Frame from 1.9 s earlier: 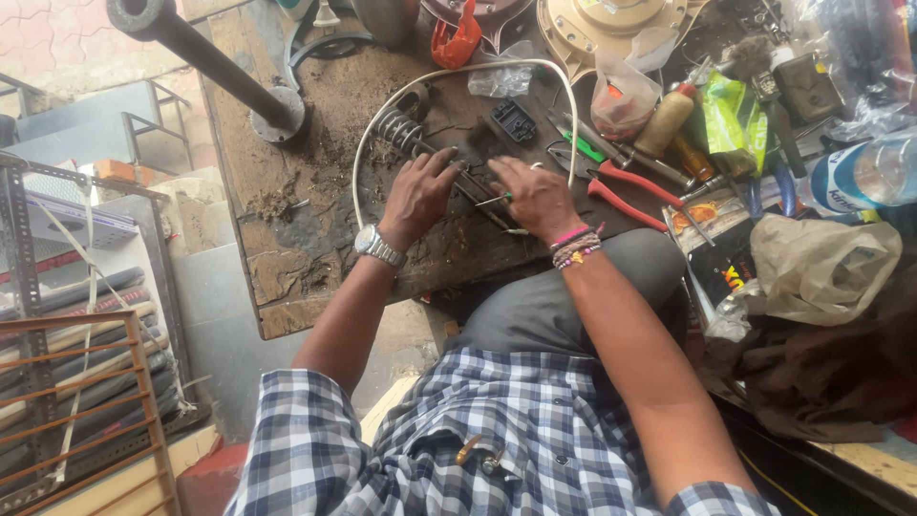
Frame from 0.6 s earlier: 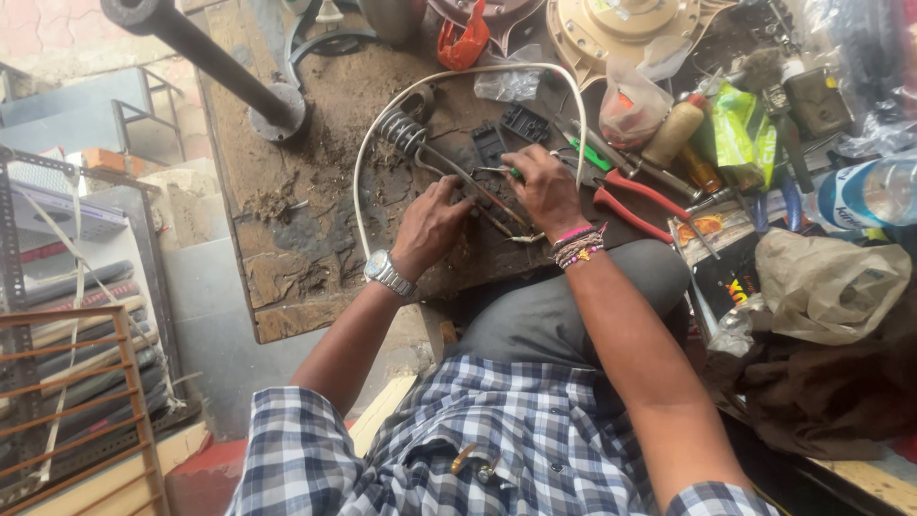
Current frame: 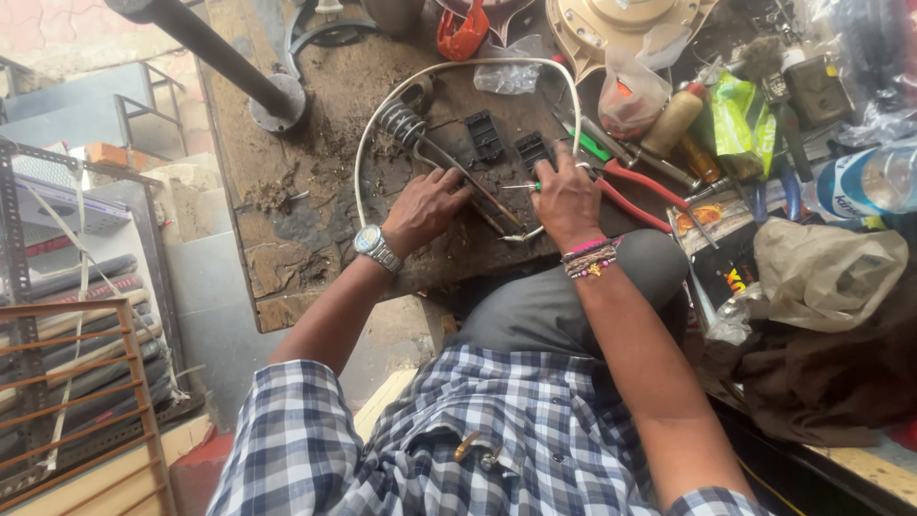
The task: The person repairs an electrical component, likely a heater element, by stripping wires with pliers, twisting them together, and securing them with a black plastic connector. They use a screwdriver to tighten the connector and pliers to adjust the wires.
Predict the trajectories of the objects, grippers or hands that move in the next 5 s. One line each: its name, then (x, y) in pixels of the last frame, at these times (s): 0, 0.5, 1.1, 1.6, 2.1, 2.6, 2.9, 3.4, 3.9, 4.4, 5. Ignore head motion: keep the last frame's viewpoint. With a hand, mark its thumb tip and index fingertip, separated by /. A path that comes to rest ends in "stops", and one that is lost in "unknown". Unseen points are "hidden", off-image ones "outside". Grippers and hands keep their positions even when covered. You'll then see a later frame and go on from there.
immersion heater rod with white cord: (441, 159) (443, 176) (455, 166) (451, 177) (445, 184) (446, 186) (450, 187) (446, 185) (445, 176) stops
small green-handled screwdriver: (530, 185) (559, 194) (546, 203) (537, 199) (542, 192) (554, 193) (559, 199) (542, 207) (534, 206) (531, 200) (537, 205)
black plastic connector housing half: (533, 151) (523, 179) (522, 188) (519, 194) (520, 192) (522, 194) (525, 193) (518, 195) (516, 191) (513, 193) (520, 199)
left hand: (452, 202)/(468, 185) (464, 195)/(472, 193) (482, 188)/(484, 182) (471, 192)/(479, 191) (459, 203)/(470, 198) (473, 200)/(485, 176) (473, 207)/(481, 187) (483, 189)/(483, 180) (486, 181)/(482, 181) (487, 183)/(482, 178) (502, 191)/(502, 194)
right hand: (536, 191)/(543, 174) (531, 201)/(545, 168) (542, 205)/(540, 162) (529, 214)/(536, 168) (527, 215)/(543, 182) (544, 215)/(554, 174) (558, 201)/(562, 191) (541, 209)/(536, 197) (527, 217)/(534, 169) (521, 210)/(528, 177) (522, 213)/(528, 181)

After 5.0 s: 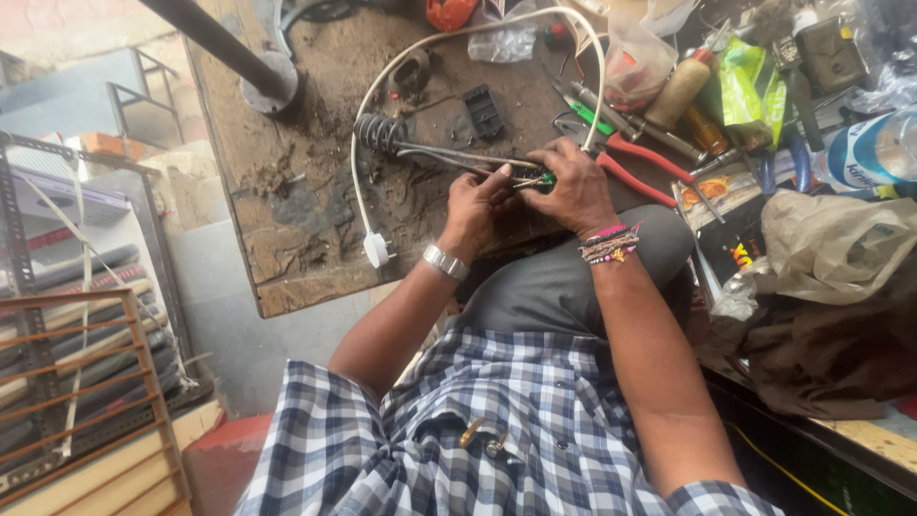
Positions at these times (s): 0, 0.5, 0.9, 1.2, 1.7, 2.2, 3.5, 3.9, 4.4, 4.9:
small green-handled screwdriver: (540, 181) (557, 172) (568, 168) (572, 165) (571, 165) (555, 184) (559, 176) (564, 174) (548, 182) (561, 171)
black plastic connector housing half: (521, 175) (524, 170) (528, 174) (526, 170) (527, 169) (527, 166) (529, 176) (530, 175) (528, 167) (546, 159)
left hand: (503, 167)/(503, 170) (499, 162)/(500, 159) (506, 166)/(505, 161) (507, 169)/(511, 156) (506, 168)/(512, 155) (504, 163)/(508, 153) (511, 172)/(511, 157) (512, 171)/(509, 154) (506, 162)/(505, 157) (487, 189)/(484, 189)
right hand: (524, 190)/(530, 156) (536, 188)/(545, 144) (543, 165)/(549, 150) (544, 166)/(547, 157) (542, 161)/(549, 158) (541, 187)/(540, 146) (544, 183)/(550, 164) (540, 172)/(548, 161) (540, 190)/(539, 147) (552, 188)/(558, 144)

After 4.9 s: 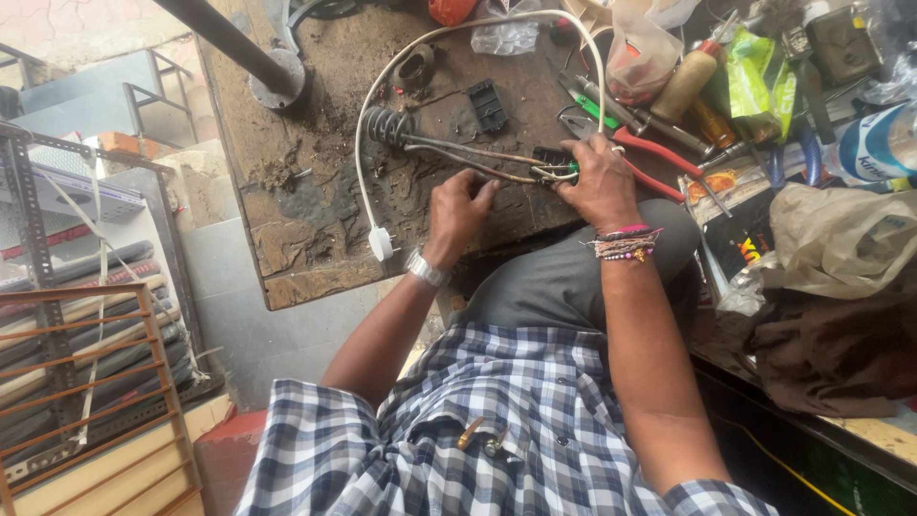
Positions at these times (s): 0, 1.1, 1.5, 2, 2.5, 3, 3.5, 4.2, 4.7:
immersion heater rod with white cord: (451, 149) (456, 152) (463, 170) (460, 181) (455, 178) (449, 146) stops
small green-handled screwdriver: (566, 171) (587, 164) (582, 163) (553, 190) (554, 189) (554, 177) (543, 180) (548, 174) (576, 163)
black plastic connector housing half: (550, 159) (538, 160) (538, 160) (536, 172) (533, 173) (527, 155) stops
left hand: (491, 189)/(488, 189) (496, 146)/(499, 143) (501, 159)/(491, 157) (494, 165)/(492, 163) (507, 159)/(513, 167) (497, 144)/(507, 139) (500, 151)/(507, 141) (498, 148)/(503, 142) (496, 147)/(498, 139)
right hand: (557, 188)/(562, 144) (569, 165)/(574, 157) (572, 163)/(573, 146) (554, 191)/(540, 140) (542, 187)/(549, 133) (534, 177)/(557, 130) (530, 180)/(526, 146) (543, 185)/(549, 133) (550, 156)/(559, 138)

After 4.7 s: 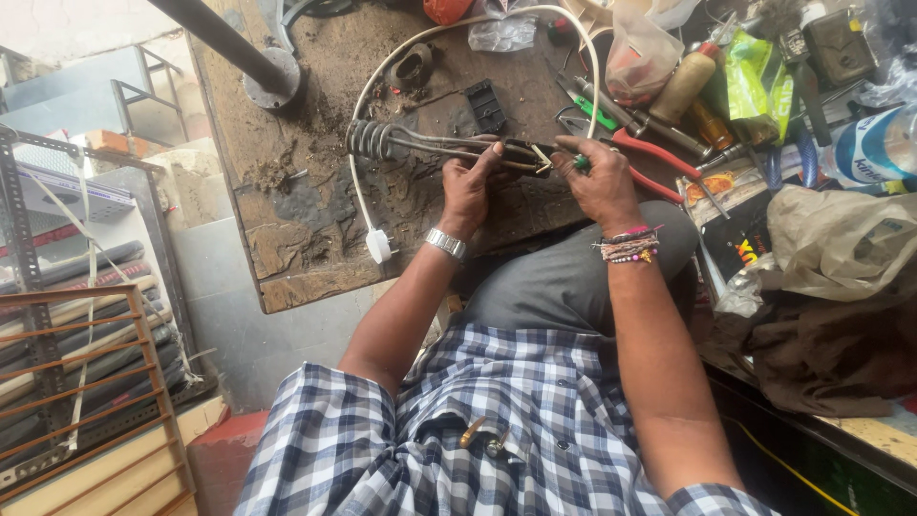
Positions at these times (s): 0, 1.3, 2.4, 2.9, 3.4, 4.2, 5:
small green-handled screwdriver: (576, 163) (580, 167) (576, 167) (570, 167) (566, 170) (520, 219) (520, 219)
left hand: (495, 147)/(497, 139) (502, 152)/(503, 139) (506, 155)/(508, 140) (506, 155)/(507, 142) (484, 168)/(474, 183) (502, 128)/(497, 123) (495, 132)/(477, 132)
right hand: (550, 156)/(559, 138) (550, 175)/(550, 153) (546, 175)/(544, 159) (540, 179)/(544, 160) (545, 178)/(553, 154) (529, 212)/(521, 202) (638, 182)/(656, 174)

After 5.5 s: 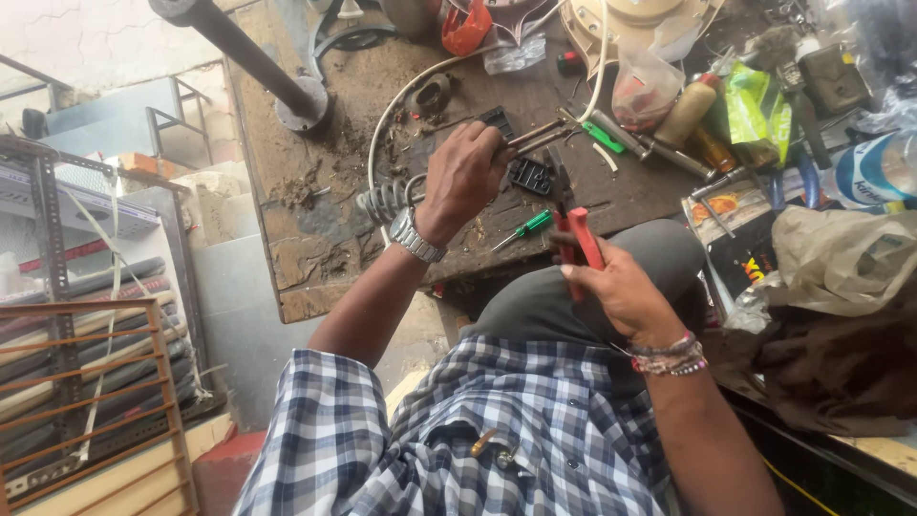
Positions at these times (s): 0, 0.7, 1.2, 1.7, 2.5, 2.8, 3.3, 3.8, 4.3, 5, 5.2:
immersion heater rod with white cord: (461, 169) (480, 170) (485, 168) (484, 173) (475, 174) (479, 174) (486, 176) (495, 164) (474, 162) (467, 189) (463, 197)
red-handled pliers: (573, 222) (571, 191) (575, 188) (571, 188) (567, 191) (566, 189) (571, 192) (576, 188) (602, 215) (648, 183) (641, 188)
left hand: (512, 152)/(493, 154) (526, 150)/(517, 152) (540, 143)/(539, 144) (536, 145)/(534, 151) (525, 149)/(527, 142) (530, 147)/(527, 151) (546, 150)/(529, 162) (550, 145)/(542, 158) (530, 144)/(523, 145) (500, 175)/(496, 168) (491, 190)/(482, 185)
right hand: (566, 270)/(557, 242) (569, 242)/(562, 217) (580, 225)/(575, 216) (580, 219)/(579, 215) (570, 235)/(574, 185) (572, 232)/(581, 186) (572, 228)/(589, 222) (581, 220)/(587, 213) (591, 239)/(586, 228) (666, 221)/(677, 159) (625, 207)/(641, 167)

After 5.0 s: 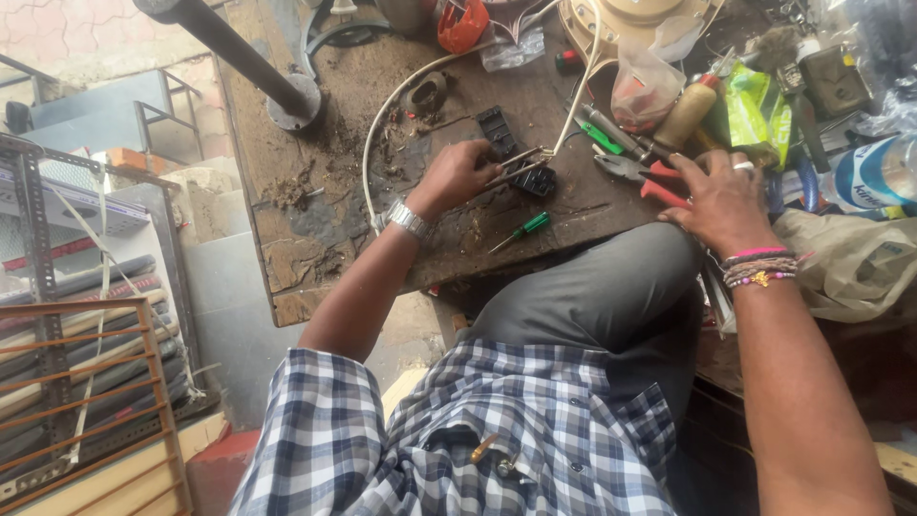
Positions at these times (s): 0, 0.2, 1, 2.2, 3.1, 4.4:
immersion heater rod with white cord: (466, 183) (462, 191) (451, 190) (447, 192) (444, 179) (444, 177)
black plastic connector housing half: (534, 181) (534, 181) (534, 181) (517, 180) stops
left hand: (499, 169)/(495, 162) (490, 185)/(481, 179) (493, 177)/(485, 180) (516, 211)/(502, 211) (492, 175)/(493, 165) (490, 173)/(492, 167)
right hand: (666, 217)/(677, 156) (624, 204)/(641, 163) (564, 183)/(569, 143) (527, 203)/(527, 167) (540, 200)/(541, 165) (536, 197)/(536, 169)

